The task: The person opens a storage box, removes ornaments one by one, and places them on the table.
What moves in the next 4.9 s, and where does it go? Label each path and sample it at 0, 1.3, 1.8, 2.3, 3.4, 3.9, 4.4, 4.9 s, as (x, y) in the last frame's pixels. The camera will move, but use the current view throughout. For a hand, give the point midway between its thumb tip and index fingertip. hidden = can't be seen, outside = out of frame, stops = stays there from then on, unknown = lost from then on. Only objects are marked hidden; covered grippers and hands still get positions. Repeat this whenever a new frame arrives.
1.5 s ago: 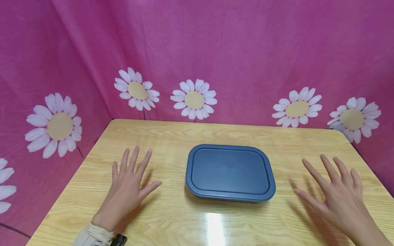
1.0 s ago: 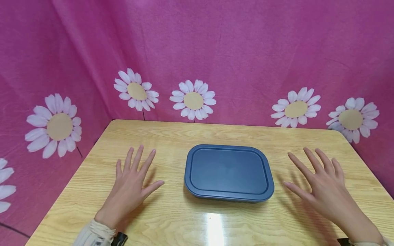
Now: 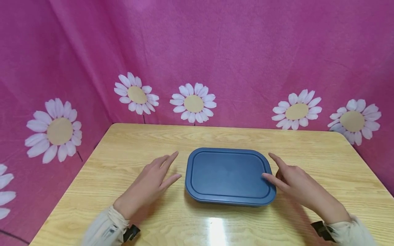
blue storage box: (230, 182) (230, 168) (229, 164) stops
blue box lid: (230, 176) (230, 160) (228, 157) (229, 157) (228, 157) (228, 157) (228, 155) (229, 153)
left hand: (183, 162) (198, 155) (197, 154) (197, 154) (172, 167) (190, 168) (195, 163) (195, 164)
right hand: (264, 162) (261, 151) (259, 149) (259, 148) (278, 165) (263, 166) stops

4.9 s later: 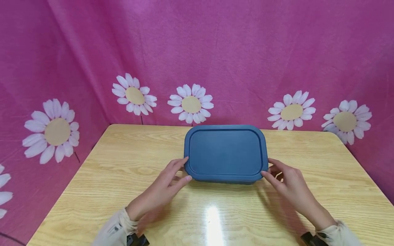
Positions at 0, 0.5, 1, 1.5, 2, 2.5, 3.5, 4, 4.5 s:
blue box lid: (226, 152) (222, 187) (225, 217) stops
left hand: (193, 164) (188, 178) (187, 207) (185, 202) (193, 159) (195, 151) (197, 154) stops
right hand: (261, 164) (262, 195) (260, 209) (260, 199) (251, 165) (237, 163) (237, 167) (236, 165) (240, 163)

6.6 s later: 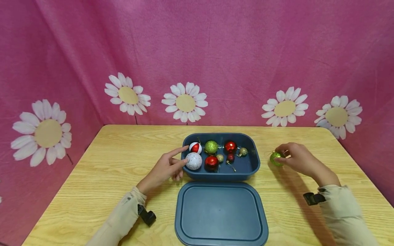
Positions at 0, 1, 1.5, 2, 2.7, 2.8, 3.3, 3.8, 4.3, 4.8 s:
blue storage box: (220, 157) (219, 156) (223, 160) (225, 163) stops
small dark red ornament: (230, 157) (230, 157) (230, 157) hidden hidden hidden (243, 173) (244, 172) (255, 170) (267, 165)
left hand: (192, 152) (189, 150) (193, 154) (194, 155) stops
right hand: (273, 155) (271, 150) (242, 155) (227, 165) (233, 177) (233, 177) (232, 176) (236, 175) (249, 166) (260, 159)

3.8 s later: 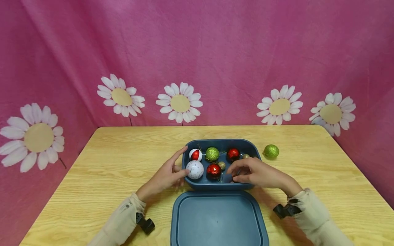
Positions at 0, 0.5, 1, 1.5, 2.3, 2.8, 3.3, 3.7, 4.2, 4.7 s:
small dark red ornament: (239, 172) (249, 170) (261, 165) (273, 162) (272, 165) (270, 165) stops
right hand: (232, 175) (244, 166) (255, 159) (265, 157) (266, 164) (267, 163) (254, 149) (225, 163) (212, 173) (213, 172)

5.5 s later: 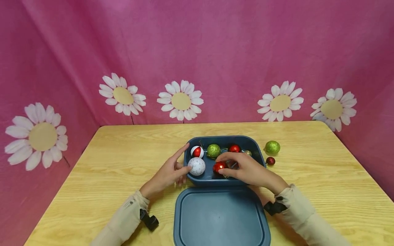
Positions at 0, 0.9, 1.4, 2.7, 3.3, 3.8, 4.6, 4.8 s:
shiny red ornament: (220, 168) (262, 155) (275, 151) (272, 163) (271, 170) stops
right hand: (219, 166) (261, 152) (273, 147) (268, 159) (272, 152) (242, 142) (227, 145) (227, 145)

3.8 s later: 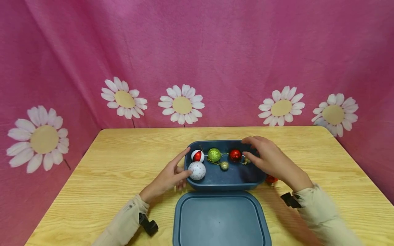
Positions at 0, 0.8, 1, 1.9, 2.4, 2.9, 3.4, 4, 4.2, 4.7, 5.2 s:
shiny red ornament: (235, 155) (235, 154) (234, 154) (233, 157) (232, 157) (231, 154) (234, 151) (244, 149) (247, 155) (279, 152) (287, 160)
right hand: (243, 147) (227, 150) (227, 149) (227, 157) (226, 157) (224, 153) (226, 151) (237, 148) (239, 154) (270, 151) (280, 156)

